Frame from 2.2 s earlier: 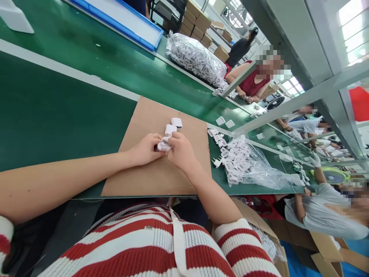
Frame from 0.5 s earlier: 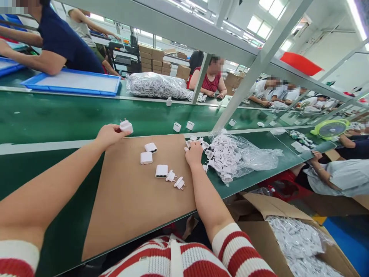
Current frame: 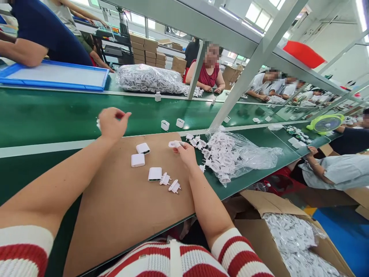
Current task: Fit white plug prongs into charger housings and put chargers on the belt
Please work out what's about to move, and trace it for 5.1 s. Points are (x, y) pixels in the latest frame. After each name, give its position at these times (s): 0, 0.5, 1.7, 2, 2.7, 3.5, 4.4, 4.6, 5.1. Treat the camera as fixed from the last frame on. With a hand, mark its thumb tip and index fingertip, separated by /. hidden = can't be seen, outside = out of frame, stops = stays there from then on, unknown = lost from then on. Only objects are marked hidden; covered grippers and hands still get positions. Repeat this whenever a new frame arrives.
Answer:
white charger housing: (165, 125) (160, 124) (125, 197) (128, 196) (137, 187) (105, 125) (85, 126) stops
white charger housing: (180, 122) (180, 122) (180, 122) (180, 122) (180, 122) (180, 122) (130, 187) (132, 193) (138, 190)
white plug prong piece: (95, 123) (73, 122) stops
white plug prong piece: (174, 144) (172, 146) (145, 184) (143, 184) (140, 180) (104, 121) (79, 120) stops
white plug prong piece: hidden hidden hidden hidden hidden (190, 141) (168, 153) (166, 158) (150, 179)
left hand: (131, 115)/(123, 116) (160, 129)/(157, 124) (144, 194)/(142, 191) (144, 195)/(142, 192) (144, 192)/(143, 188) (112, 129)/(95, 121) (135, 186)/(137, 176) (141, 194)/(144, 179) (144, 196)/(145, 186)
right hand: (174, 144)/(174, 142) (170, 146)/(170, 143) (151, 187)/(144, 189) (151, 186)/(144, 191) (149, 166)/(147, 154) (190, 147)/(185, 138) (166, 153)/(165, 151) (164, 160)/(164, 149) (153, 174)/(150, 166)

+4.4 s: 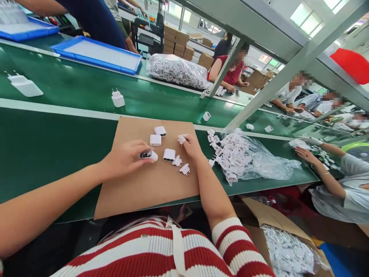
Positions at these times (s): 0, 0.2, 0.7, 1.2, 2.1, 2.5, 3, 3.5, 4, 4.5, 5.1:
white charger housing: (150, 155) (152, 161) (163, 161) (161, 162) (150, 161) (139, 133) (136, 103) (0, 82) stops
white charger housing: (206, 116) (206, 116) (206, 116) (206, 116) (206, 116) (206, 116) (206, 116) (163, 102) (154, 149) (140, 170) (134, 171)
white plug prong piece: (182, 139) (176, 144) (141, 159) (137, 160) (145, 158) (137, 129) (135, 97) outside stops
white plug prong piece: hidden hidden hidden hidden hidden hidden (202, 137) (198, 132) (184, 140) (135, 174) (127, 171)
left hand: (152, 158)/(153, 151) (154, 167)/(157, 155) (156, 169)/(157, 161) (155, 169)/(155, 165) (154, 166)/(154, 166) (148, 140)/(143, 138) (142, 109)/(133, 107) (169, 112)/(161, 106) (157, 153)/(164, 143) (156, 173)/(154, 170) (155, 173)/(152, 173)
right hand: (180, 138)/(179, 137) (177, 144)/(178, 135) (168, 152)/(166, 145) (158, 161)/(156, 154) (158, 160)/(157, 163) (204, 139)/(206, 134) (205, 143)/(201, 138) (198, 136)/(199, 129) (184, 140)/(186, 134) (163, 165)/(153, 161) (163, 167)/(153, 168)

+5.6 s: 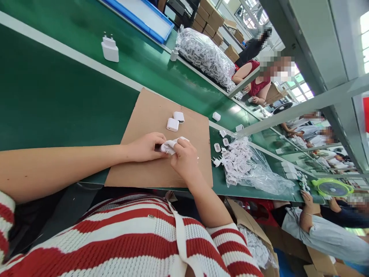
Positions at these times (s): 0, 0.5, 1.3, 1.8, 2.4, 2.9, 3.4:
white charger housing: (165, 148) hidden hidden (140, 64) stops
white charger housing: (216, 116) (216, 116) (216, 116) (202, 107) (188, 99) (164, 142) (165, 144)
white plug prong piece: (170, 145) hidden hidden (139, 55) stops
white plug prong piece: hidden hidden (192, 138) (192, 139) (201, 134) (195, 140) (170, 144)
right hand: (176, 152)/(170, 154) (213, 128)/(218, 123) (198, 143)/(191, 137) (194, 144)/(190, 139) (200, 134)/(200, 131) (195, 139)/(195, 131) (175, 147)/(169, 145)

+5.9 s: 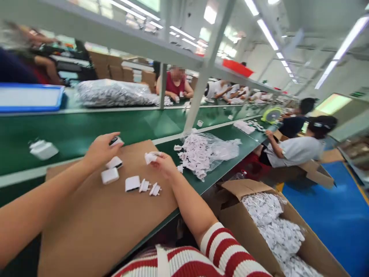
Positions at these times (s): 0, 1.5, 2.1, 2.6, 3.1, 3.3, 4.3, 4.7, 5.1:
white charger housing: hidden (118, 213) (114, 218) (88, 189) (63, 162) (54, 152) outside stops
white plug prong piece: (151, 158) (73, 242) (69, 241) (57, 188) (51, 157) (49, 148) outside stops
right hand: (148, 157)/(150, 155) (129, 208)/(123, 216) (130, 210)/(125, 217) (132, 188)/(134, 180) (156, 168)/(161, 166) (153, 170)/(153, 168) (151, 181)/(154, 168) (149, 194)/(156, 172) (173, 152)/(174, 152)

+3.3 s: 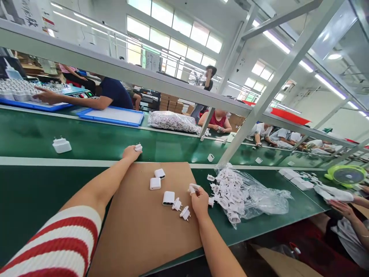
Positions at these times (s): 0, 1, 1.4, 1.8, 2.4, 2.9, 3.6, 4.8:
white charger housing: (138, 149) (140, 160) stops
white charger housing: (155, 183) (155, 183) (155, 183) (159, 183) (155, 187) (151, 202) (149, 205) (143, 205)
white plug prong piece: (138, 146) (139, 156) stops
white plug prong piece: hidden hidden hidden (211, 181) (188, 186) (154, 197) (131, 206) (134, 205)
left hand: (147, 148)/(143, 148) (193, 227)/(195, 231) (202, 226)/(204, 219) (165, 179)/(165, 171) (158, 191)/(157, 178) (156, 208)/(154, 200) (154, 210)/(155, 204) (154, 209)/(152, 210)
right hand: (191, 186)/(190, 184) (199, 194)/(198, 184) (193, 205)/(198, 189) (210, 176)/(211, 176) (188, 182)/(188, 171) (165, 189)/(166, 181) (156, 201)/(153, 196) (159, 204)/(153, 208)

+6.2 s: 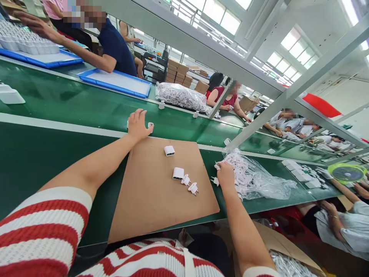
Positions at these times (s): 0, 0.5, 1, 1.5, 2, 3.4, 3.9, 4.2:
white charger housing: (150, 126) (155, 135) (157, 171) (160, 173) (159, 175) (152, 130) hidden hidden
white plug prong piece: (134, 125) (126, 123) (126, 123) (126, 123) (126, 123) hidden hidden hidden
white plug prong piece: (219, 165) (215, 160) (183, 161) (166, 172) (165, 173) (153, 126) hidden hidden
white plug prong piece: hidden hidden hidden hidden hidden (218, 179) (202, 162) (192, 153)
left hand: (154, 124)/(146, 114) (161, 141)/(155, 132) (164, 184)/(162, 164) (165, 181)/(159, 177) (166, 180)/(159, 177) (158, 135)/(151, 134) unknown
right hand: (221, 168)/(217, 165) (215, 160)/(213, 156) (181, 163)/(179, 158) (164, 172)/(163, 167) (165, 174)/(163, 175) (221, 184)/(217, 177) unknown

